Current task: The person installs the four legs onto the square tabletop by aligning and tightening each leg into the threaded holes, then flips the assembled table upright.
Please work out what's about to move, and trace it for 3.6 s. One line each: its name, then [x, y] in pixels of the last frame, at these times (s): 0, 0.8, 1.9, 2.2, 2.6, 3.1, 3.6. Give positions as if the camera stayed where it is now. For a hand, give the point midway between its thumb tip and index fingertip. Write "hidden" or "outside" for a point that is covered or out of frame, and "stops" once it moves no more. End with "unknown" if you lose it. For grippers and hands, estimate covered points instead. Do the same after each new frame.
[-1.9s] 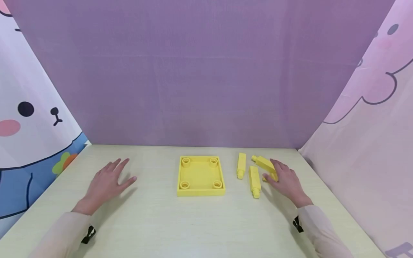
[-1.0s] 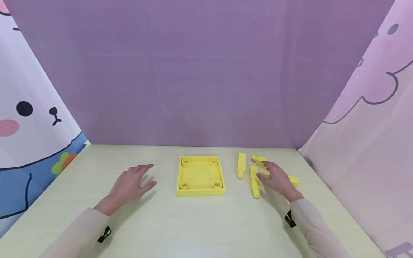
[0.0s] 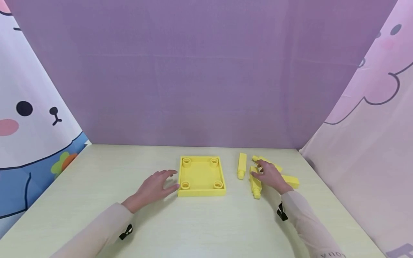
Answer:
yellow square table leg: [256, 182] [256, 182] [255, 183] [256, 183] [256, 183] [257, 178] [256, 169]
left hand: [176, 180] [182, 184] [182, 185] stops
right hand: [252, 168] [250, 170] [249, 171] [250, 170] [251, 169] [253, 164] [254, 157]

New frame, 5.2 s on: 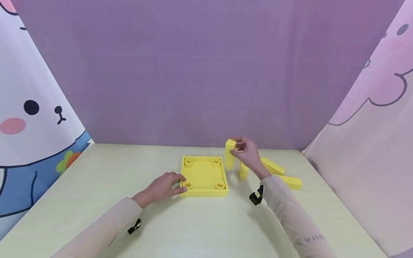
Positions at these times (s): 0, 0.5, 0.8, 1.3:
yellow square table leg: [230, 154] [217, 152] [211, 152] [201, 149]
right hand: [230, 146] [218, 143] [211, 143] [201, 140]

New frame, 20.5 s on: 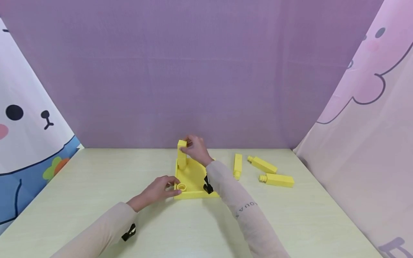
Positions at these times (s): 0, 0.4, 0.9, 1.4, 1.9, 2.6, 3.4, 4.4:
right hand: [179, 145] [179, 145] [182, 145] [193, 147] [205, 151] [223, 155] [235, 157] [234, 157]

